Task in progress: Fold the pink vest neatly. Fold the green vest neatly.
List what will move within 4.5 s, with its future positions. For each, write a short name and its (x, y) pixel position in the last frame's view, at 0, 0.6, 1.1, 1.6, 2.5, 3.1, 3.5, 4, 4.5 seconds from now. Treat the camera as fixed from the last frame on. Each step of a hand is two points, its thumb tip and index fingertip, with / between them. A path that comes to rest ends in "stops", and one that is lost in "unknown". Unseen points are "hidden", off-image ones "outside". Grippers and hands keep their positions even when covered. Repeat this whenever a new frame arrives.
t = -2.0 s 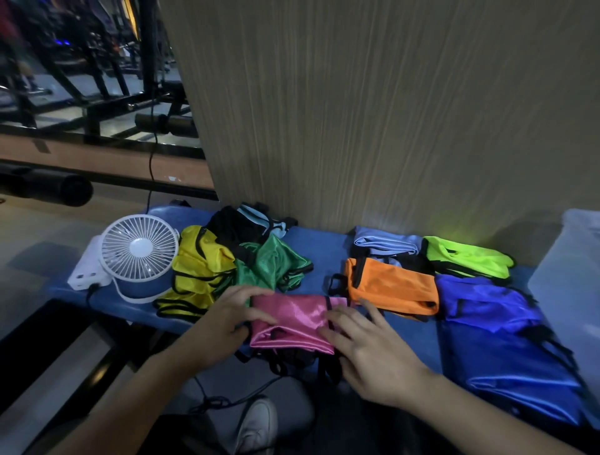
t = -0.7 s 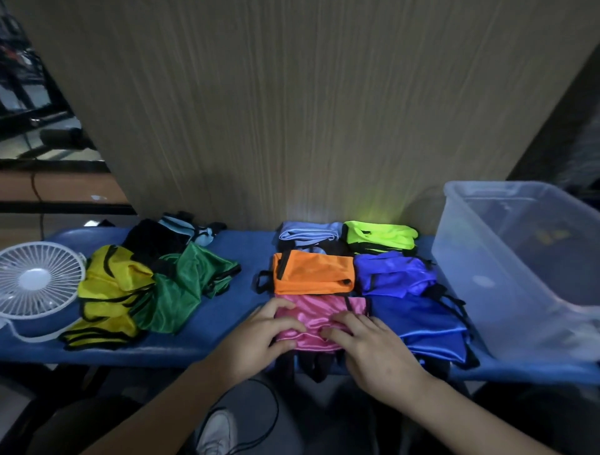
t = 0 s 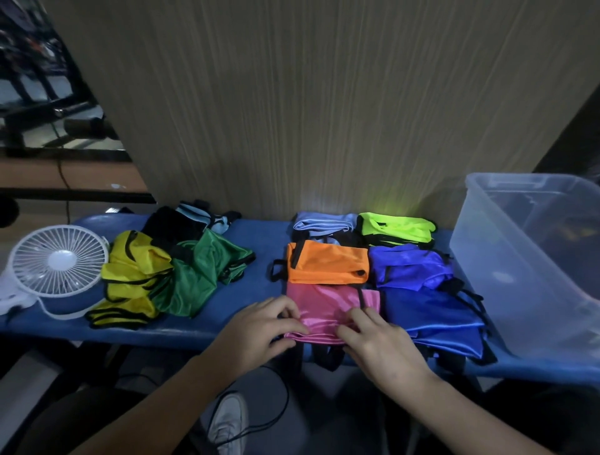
green satin vest: (202, 270) (202, 270) (202, 270) (195, 270) (222, 278) (215, 294) (198, 278) (201, 286) (198, 280)
left hand: (297, 341)/(308, 332) (253, 313)/(256, 305) (193, 320)/(190, 294) (186, 302)/(184, 296) (206, 289)/(206, 275) (168, 224)/(170, 213) (119, 174)/(114, 165) (142, 184)/(155, 176) (146, 153)/(159, 146)
right hand: (352, 357)/(347, 340) (307, 343)/(312, 323) (230, 304)/(237, 287) (209, 300)/(199, 275) (241, 267)/(228, 263) (242, 225)/(253, 233) (266, 191)/(254, 193) (279, 230)/(273, 219) (225, 360)/(235, 318)

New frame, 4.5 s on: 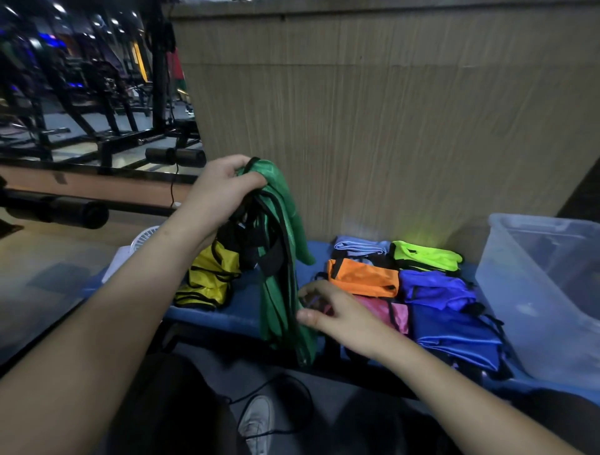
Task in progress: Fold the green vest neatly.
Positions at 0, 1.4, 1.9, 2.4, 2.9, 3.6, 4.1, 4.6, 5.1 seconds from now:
green satin vest: (279, 263) (296, 315) (318, 352) (307, 343) (317, 339) (318, 349) (329, 350) (316, 335) (345, 320)
left hand: (263, 179)/(270, 175) (294, 259)/(297, 248) (305, 276)/(310, 260) (316, 273)/(316, 261) (314, 257)/(310, 258) (301, 267)/(308, 255) (311, 260)/(309, 261) (277, 231)/(281, 236) (292, 196)/(286, 211)
right hand: (295, 317)/(296, 298) (336, 255)/(327, 248) (305, 272)/(313, 247) (332, 253)/(328, 264) (335, 247)/(325, 257) (326, 277)/(331, 272) (317, 308)/(313, 287) (352, 319)/(369, 317) (374, 277)/(390, 277)

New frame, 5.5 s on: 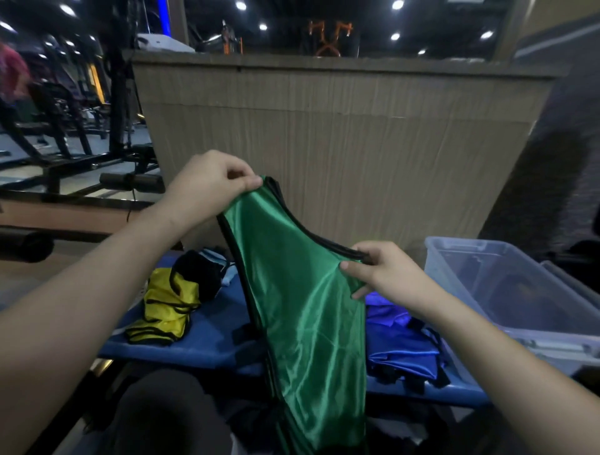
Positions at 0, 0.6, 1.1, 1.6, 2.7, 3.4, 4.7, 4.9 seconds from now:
green satin vest: (305, 314) (271, 286) (277, 265) (295, 205) (319, 265) (316, 310) (315, 325) (314, 314)
left hand: (263, 177)/(260, 187) (231, 122)/(227, 133) (224, 12)/(221, 36) outside (313, 157)/(310, 162) (297, 321)/(293, 325) (301, 277)/(296, 273) (298, 261)/(291, 263)
right hand: (340, 264)/(346, 271) (313, 231)/(318, 238) (343, 189)/(342, 197) (376, 105)/(369, 114) (355, 221)/(359, 223) (356, 312)/(349, 305) (346, 279)/(348, 276) (347, 265)/(350, 265)

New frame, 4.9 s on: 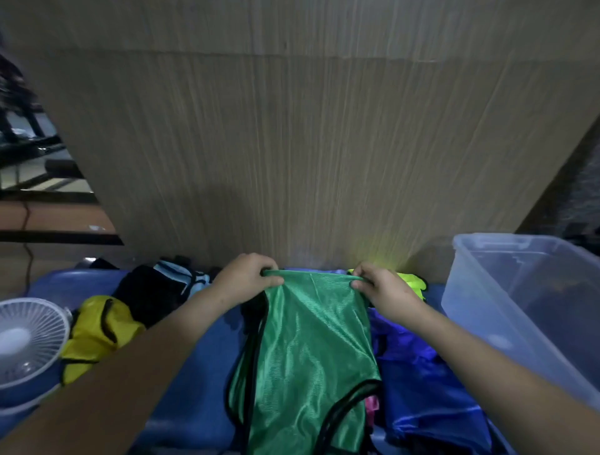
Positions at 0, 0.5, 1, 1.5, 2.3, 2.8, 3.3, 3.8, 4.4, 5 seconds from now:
green satin vest: (309, 356) (321, 335) (338, 327) (322, 322) (315, 359) (322, 362) (322, 362) (317, 357) (301, 321) (324, 347)
left hand: (284, 279)/(274, 283) (271, 249)/(263, 248) (268, 205)/(256, 205) (294, 243)/(288, 243) (279, 337)/(274, 326) (288, 394)/(287, 388) (285, 343)/(283, 317) (316, 339)/(319, 311) (297, 295)/(301, 275) (285, 324)/(290, 289)
right hand: (351, 282)/(356, 283) (407, 249)/(406, 259) (467, 198)/(472, 219) (367, 243)/(370, 248) (373, 329)/(370, 323) (369, 391)/(370, 384) (358, 346)/(352, 315) (342, 327)/(344, 314) (348, 359)/(331, 316) (354, 327)/(346, 296)

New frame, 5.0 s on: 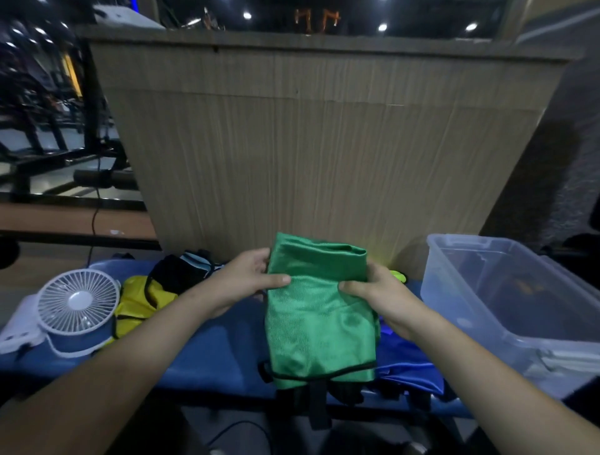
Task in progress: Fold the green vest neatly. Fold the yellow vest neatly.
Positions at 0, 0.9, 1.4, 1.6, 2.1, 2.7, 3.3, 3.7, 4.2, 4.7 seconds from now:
green satin vest: (319, 311) (321, 321) (319, 335) (318, 334) (315, 338) (295, 337) (310, 335) stops
yellow vest with black trim: (139, 302) (139, 302) (139, 302) (139, 302) (139, 302) (139, 302) (139, 302) (135, 315) (170, 335) (206, 339)
left hand: (291, 280)/(295, 259) (295, 300)/(300, 289) (278, 342)/(307, 344) (290, 330)/(301, 338) (302, 351)/(306, 336) (242, 329)/(248, 322) (136, 356)/(125, 326) (147, 356)/(131, 320) (165, 338)/(160, 305) (199, 342)/(190, 305)
right hand: (340, 286)/(335, 265) (351, 307)/(341, 296) (377, 341)/(341, 337) (365, 337)/(337, 330) (331, 352)/(326, 326) (285, 332)/(278, 315) (168, 330)/(168, 303) (163, 324)/(163, 300) (197, 299)/(189, 297) (247, 289)/(238, 284)

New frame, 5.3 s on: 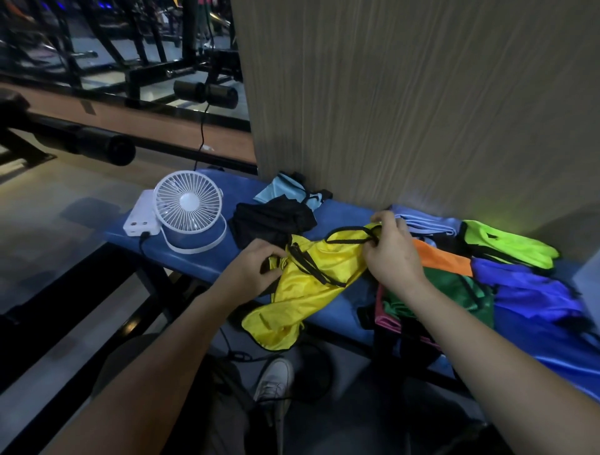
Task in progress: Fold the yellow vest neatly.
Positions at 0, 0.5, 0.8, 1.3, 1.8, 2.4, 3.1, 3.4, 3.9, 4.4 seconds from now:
yellow vest with black trim: (305, 281) (299, 285) (301, 274) (291, 285) (310, 290) (321, 290) (346, 292) (359, 304) (377, 341) (399, 339)
left hand: (280, 273)/(285, 258) (282, 287)/(289, 276) (264, 290)/(269, 287) (269, 274)/(275, 271) (284, 280)/(288, 275) (331, 287)/(343, 254) (325, 214)/(349, 204) (332, 203)/(372, 197) (364, 212)/(420, 223) (383, 199)/(388, 199)
right hand: (371, 245)/(373, 221) (320, 291)/(306, 276) (296, 336)/(283, 305) (302, 281)/(298, 267) (322, 312)/(304, 280) (363, 262)/(361, 250) (367, 227)/(376, 212) (377, 229)/(376, 179) (434, 213)/(358, 226) (397, 227)/(416, 209)

